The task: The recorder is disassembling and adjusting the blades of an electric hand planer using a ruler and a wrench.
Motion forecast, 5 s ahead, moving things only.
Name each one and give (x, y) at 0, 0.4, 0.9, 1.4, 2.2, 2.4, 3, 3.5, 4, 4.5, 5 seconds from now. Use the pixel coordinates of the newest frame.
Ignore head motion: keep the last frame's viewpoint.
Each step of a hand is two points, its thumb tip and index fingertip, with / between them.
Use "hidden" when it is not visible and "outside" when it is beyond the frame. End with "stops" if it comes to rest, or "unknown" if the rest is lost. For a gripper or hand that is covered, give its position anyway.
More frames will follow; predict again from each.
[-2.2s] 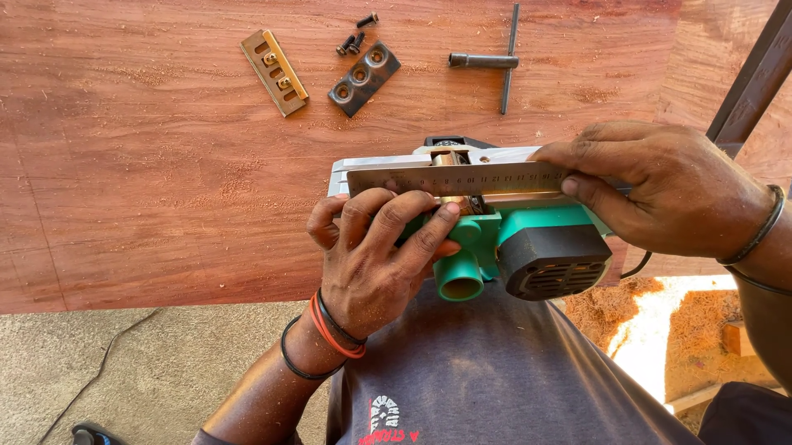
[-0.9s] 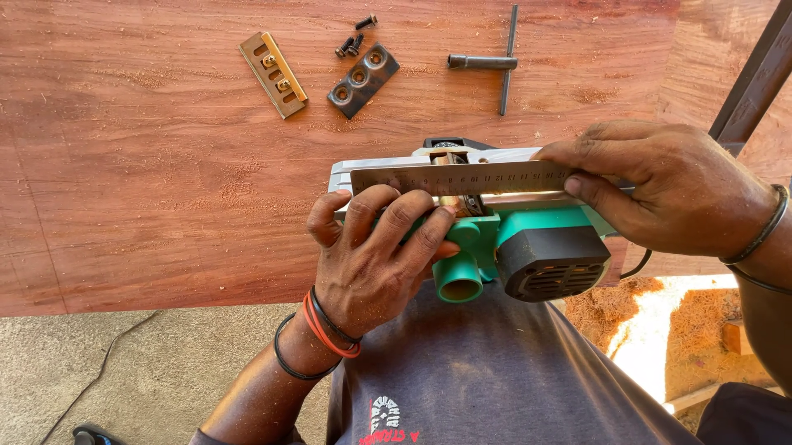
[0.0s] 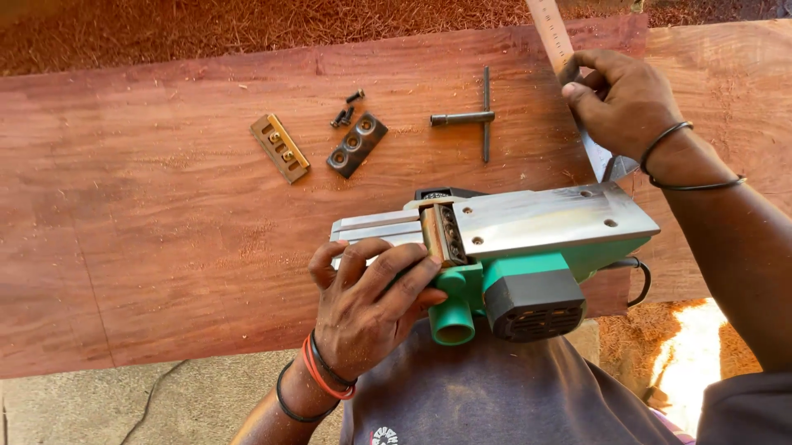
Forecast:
steel try square ruler: (569, 72) (519, 69) stops
T-handle socket wrench: (476, 117) (476, 117) (465, 122) (479, 146) (465, 189) (467, 188) (471, 203) (476, 185) (477, 189) (474, 193) (472, 210)
green electric hand planer: (495, 253) (502, 253) (500, 258) (492, 264) stops
left hand: (441, 295)/(437, 259) (448, 299)/(436, 268) (453, 309)/(461, 260) (450, 314)/(454, 270) stops
right hand: (572, 90)/(567, 73) (534, 100)/(541, 76) (479, 137)/(479, 115) (493, 174)/(481, 165) (475, 216)/(471, 215) (477, 220)/(467, 215) (493, 225)/(464, 230) (466, 212)/(471, 204) (470, 223)/(485, 226) (475, 226)/(476, 218) (499, 221)/(466, 227)

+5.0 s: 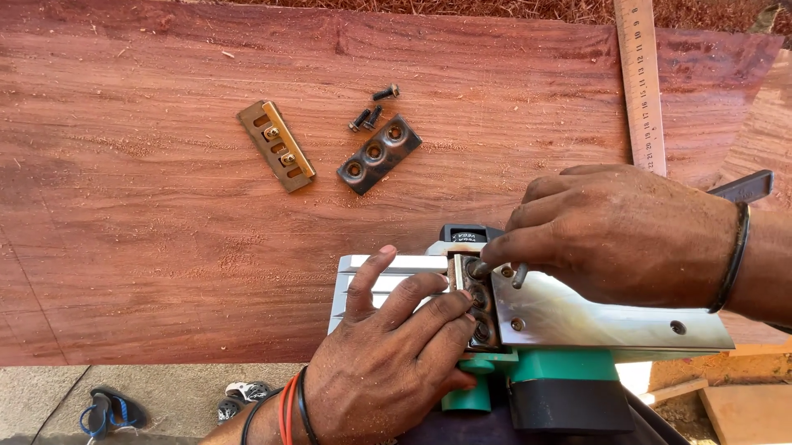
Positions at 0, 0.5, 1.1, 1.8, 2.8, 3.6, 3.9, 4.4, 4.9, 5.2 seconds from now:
T-handle socket wrench: (515, 263) (523, 256) (533, 270) (526, 275) (538, 307) (541, 256) (466, 234) (450, 244) stops
right hand: (539, 260)/(493, 256) (544, 261)/(491, 256) (535, 298)/(528, 270) (531, 300)/(519, 286) (532, 341)/(544, 320) (528, 288)/(525, 262) (465, 264)/(474, 231) (451, 266)/(473, 241) stops

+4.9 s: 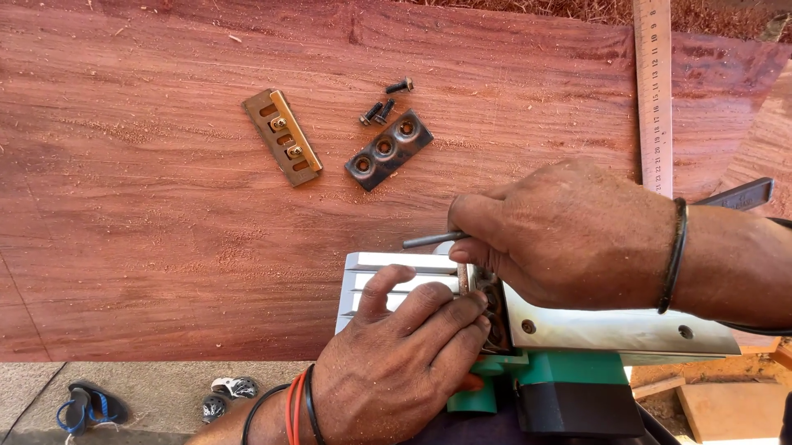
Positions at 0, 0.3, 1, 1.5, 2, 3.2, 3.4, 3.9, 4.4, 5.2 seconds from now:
T-handle socket wrench: (453, 236) (453, 234) (455, 239) (457, 241) (457, 244) (456, 216) (466, 227) (468, 315) stops
left hand: (464, 373)/(481, 321) (464, 371)/(480, 320) (461, 368)/(480, 319) (459, 363)/(478, 320) (462, 363)/(481, 316) (467, 367)/(484, 318) (466, 366)/(480, 319) (469, 383)/(473, 317) (467, 389)/(471, 323) (466, 385)/(460, 318)
right hand: (461, 257)/(482, 234) (460, 258)/(478, 235) (462, 261)/(482, 234) (466, 260)/(481, 235) (465, 267)/(480, 242) (453, 241)/(482, 218) (465, 251)/(490, 225) (480, 346)/(499, 310) (482, 343)/(500, 306) (482, 336)/(494, 299)

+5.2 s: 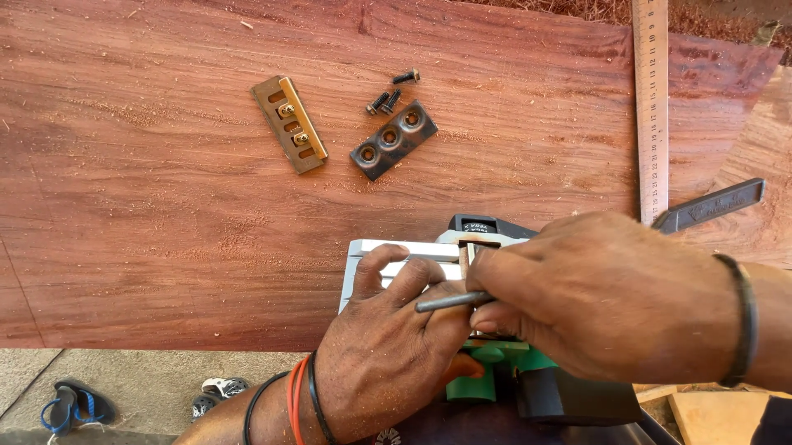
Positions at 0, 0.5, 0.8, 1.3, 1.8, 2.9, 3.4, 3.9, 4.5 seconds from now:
steel try square ruler: (652, 120) (652, 120) (652, 120) (702, 104) (661, 207) (745, 110) (625, 221) (586, 242) (583, 243)
T-handle socket wrench: (473, 298) (550, 130) (580, 140) stops
green electric hand planer: (526, 334) (535, 330) (540, 334) (551, 333) (548, 328) (556, 326) (547, 328) (541, 329) (541, 332)
left hand: (471, 379)/(466, 312) (469, 384)/(480, 324) (470, 383)/(482, 328) (477, 369)/(496, 321) (474, 363)/(492, 320) (484, 358)/(476, 334) (471, 358)/(477, 328) (471, 360)/(481, 333) (467, 362)/(487, 334)
right hand: (488, 328)/(499, 293) (551, 112)/(561, 125) (592, 132)/(635, 111) (655, 151)/(699, 133) (661, 223)/(655, 164) (711, 141)/(735, 94) (624, 222)/(627, 188) (608, 240)/(596, 202) (606, 241)/(600, 209)

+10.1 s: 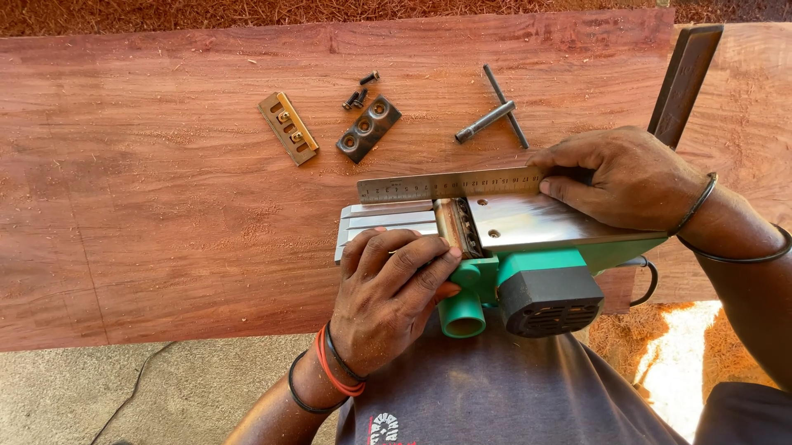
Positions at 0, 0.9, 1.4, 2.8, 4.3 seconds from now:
steel try square ruler: (520, 179) (526, 174) (601, 72) (595, 73) (585, 57)
green electric hand planer: (500, 250) (503, 247) (517, 244) (540, 247) (531, 260)
brass slotted planer blade holder: (288, 129) (288, 129) (288, 129) (288, 129) (304, 159)
left hand: (450, 289)/(458, 254) (457, 286)/(449, 253) (353, 281)/(306, 250) (511, 301)/(499, 236) (239, 216)/(232, 171)
right hand: (550, 189)/(537, 166) (552, 184)/(536, 160) (591, 96)/(604, 63) (589, 108)/(605, 97) (338, 203)/(304, 106)

